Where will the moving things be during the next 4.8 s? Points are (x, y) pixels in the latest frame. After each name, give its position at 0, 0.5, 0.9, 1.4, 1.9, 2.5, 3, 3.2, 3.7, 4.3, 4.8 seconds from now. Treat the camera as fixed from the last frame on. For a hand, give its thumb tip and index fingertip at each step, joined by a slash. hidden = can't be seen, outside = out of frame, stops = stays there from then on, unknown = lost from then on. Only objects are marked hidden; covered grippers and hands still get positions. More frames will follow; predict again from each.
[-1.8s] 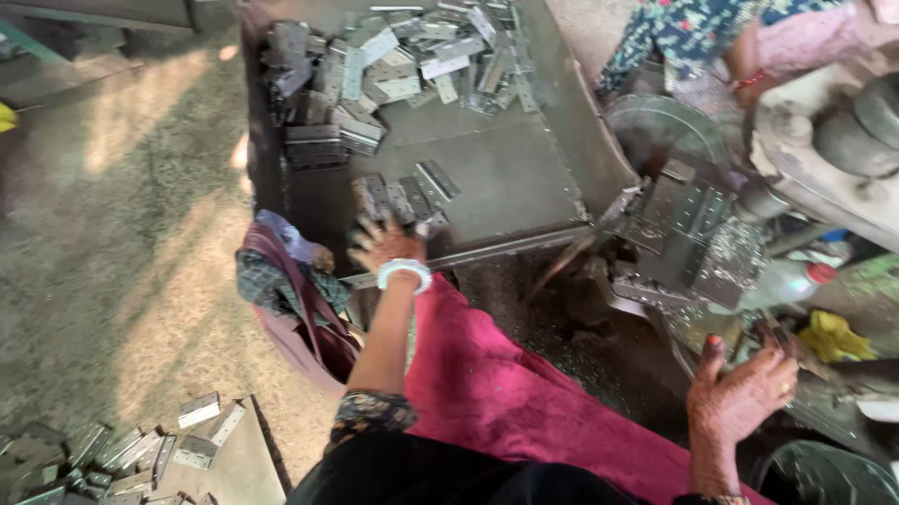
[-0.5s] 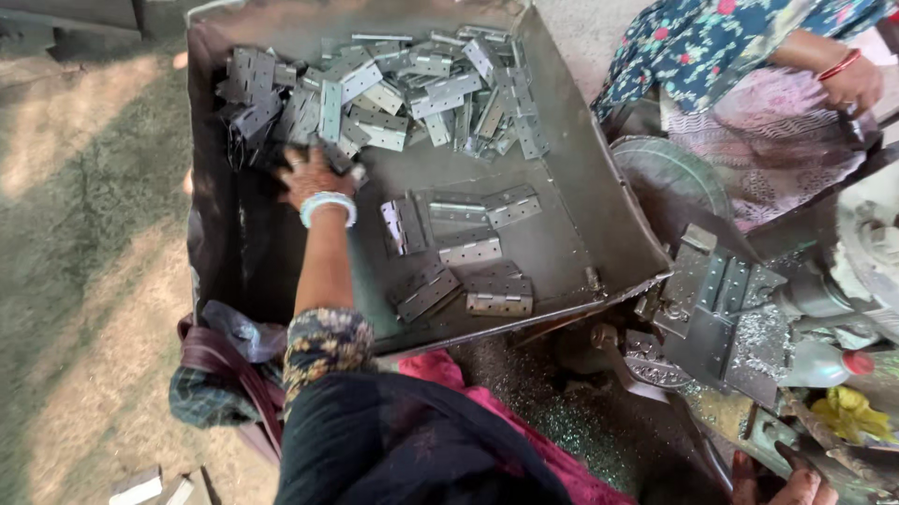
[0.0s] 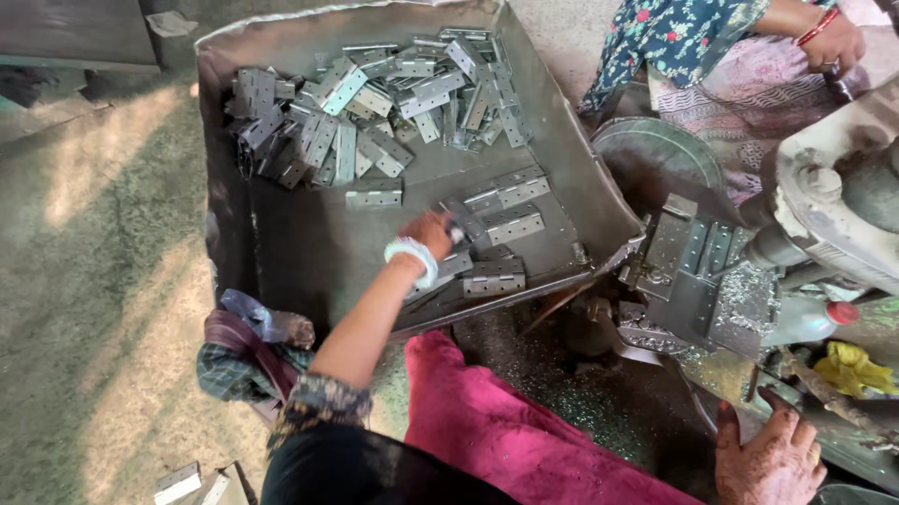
metal lever handle: (691, 396) (690, 397) (680, 386) (703, 370) (696, 371) (647, 394) (641, 402) (659, 370) (650, 392) (683, 396) (669, 364)
steel hinge: (374, 196) (382, 223) (404, 209) (623, 388) (669, 298) (676, 267) (672, 259) (673, 245) (683, 235) (701, 328) (663, 294)
left hand: (444, 225)/(441, 209) (403, 245)/(398, 222) (429, 229)/(430, 217) (614, 395)/(608, 363) (663, 325)/(671, 311) (666, 309)/(659, 297) (668, 298)/(669, 274) (667, 287)/(670, 268) (675, 279)/(678, 258) (662, 322)/(678, 314) (665, 323)/(656, 298)
right hand: (721, 410)/(768, 409) (712, 411)/(762, 409) (687, 400)/(740, 375) (601, 406)/(599, 392) (708, 376)/(723, 373) (647, 408)/(668, 423) (651, 416)/(666, 432) (664, 413)/(677, 427) (666, 414)/(680, 426) (712, 377)/(737, 373) (677, 374)/(706, 375)

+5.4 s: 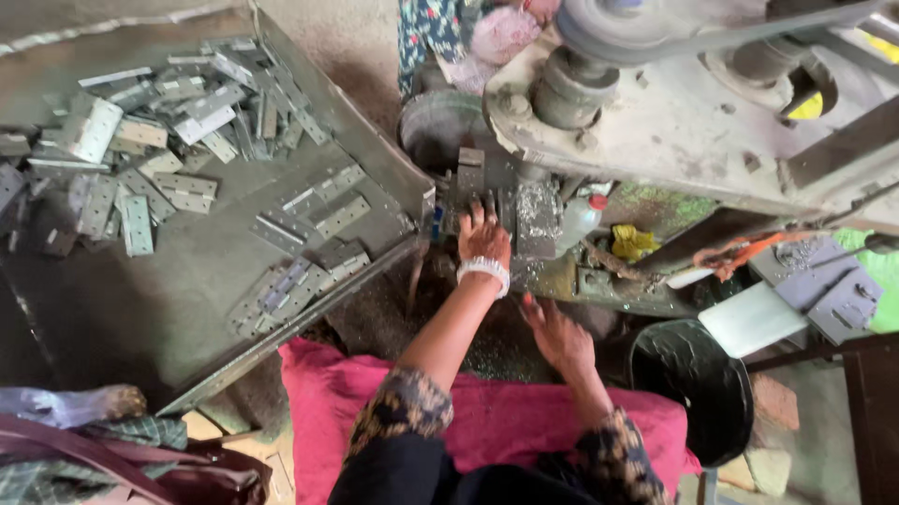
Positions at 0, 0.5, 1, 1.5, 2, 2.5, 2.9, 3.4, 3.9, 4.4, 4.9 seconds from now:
metal lever handle: (520, 299) (516, 315) (513, 329) (522, 313) (539, 335) (522, 330) (512, 333) (514, 333) (516, 324) (514, 317) (512, 334)
steel hinge: (486, 208) (486, 193) (487, 185) hidden hidden hidden hidden hidden hidden hidden hidden
steel hinge: (285, 285) (285, 285) (285, 285) (294, 272) (437, 284) (496, 231) (490, 212) (485, 206) (487, 201) (489, 194) (488, 181)
left hand: (504, 241)/(495, 233) (498, 228)/(491, 215) (501, 220)/(495, 206) (317, 278)/(299, 250) (422, 280)/(418, 255) (516, 268)/(506, 237) (500, 245)/(487, 226) (503, 233)/(495, 209) (491, 233)/(491, 217) (497, 234)/(492, 213) (500, 214)/(494, 200)
right hand: (527, 321)/(543, 327) (526, 328)/(540, 331) (525, 339)/(534, 335) (530, 300)/(544, 291) (448, 306)/(445, 293) (514, 340)/(534, 314) (511, 347)/(529, 345) (517, 341)/(532, 345) (521, 339)/(538, 333) (526, 335)/(538, 331) (520, 344)/(530, 338)

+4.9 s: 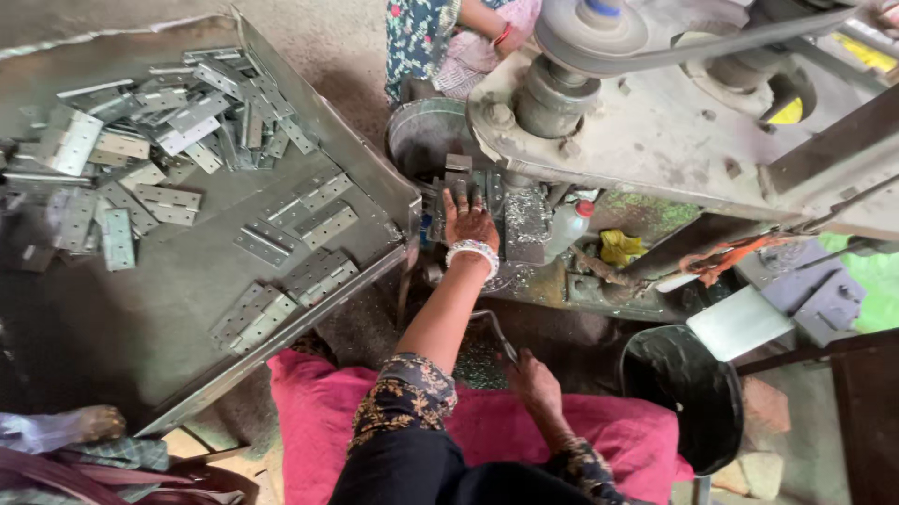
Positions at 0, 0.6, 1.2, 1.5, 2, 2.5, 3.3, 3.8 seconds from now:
metal lever handle: (504, 341) (515, 322) (514, 311) (507, 338) (508, 311) (505, 333) (508, 315) (496, 312)
steel hinge: (476, 188) (495, 222) (481, 222) (471, 220) (473, 197) (472, 198) hidden hidden
steel hinge: (242, 313) (242, 313) (242, 313) (242, 313) (242, 313) (242, 313) (242, 313) (266, 299)
left hand: (490, 220)/(484, 206) (500, 248)/(502, 235) (496, 255)/(485, 244) (491, 252)/(484, 237) (489, 233)/(484, 221) (484, 242)/(482, 219) (385, 262)/(380, 250) (279, 304)/(270, 276)
right hand: (513, 350)/(523, 344) (525, 301)/(544, 292) (515, 318)/(535, 316) (508, 341)/(524, 341) (520, 338)/(529, 330) (514, 335)/(531, 340) (520, 334)/(529, 326) (484, 316)/(505, 294)

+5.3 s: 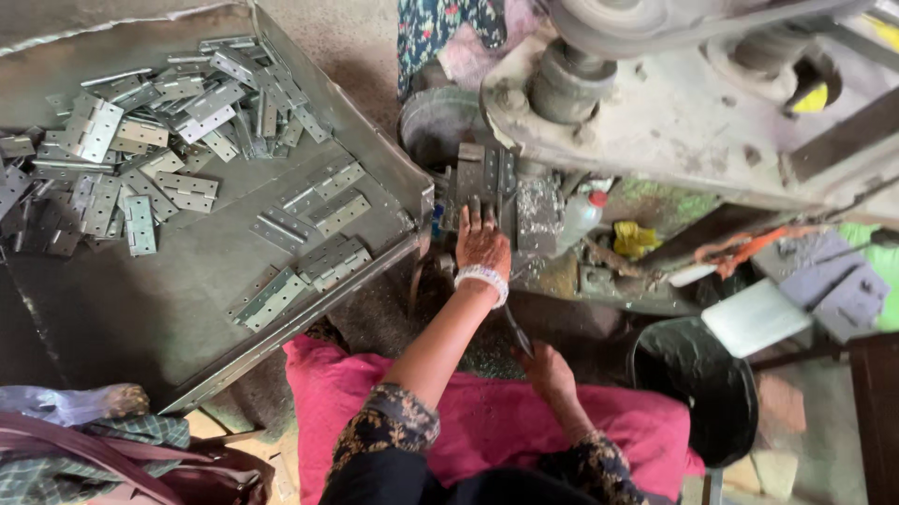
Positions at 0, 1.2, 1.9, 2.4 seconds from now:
metal lever handle: (517, 331) (517, 333) (530, 303) (527, 298)
steel hinge: (485, 210) (484, 180) (499, 198) (491, 213)
left hand: (504, 241)/(495, 226) (496, 211)/(495, 188) (521, 217)/(517, 216) (503, 248)/(500, 239)
right hand: (516, 342)/(533, 344) (517, 346)/(537, 345) (532, 298)/(557, 281) (522, 309)/(545, 296)

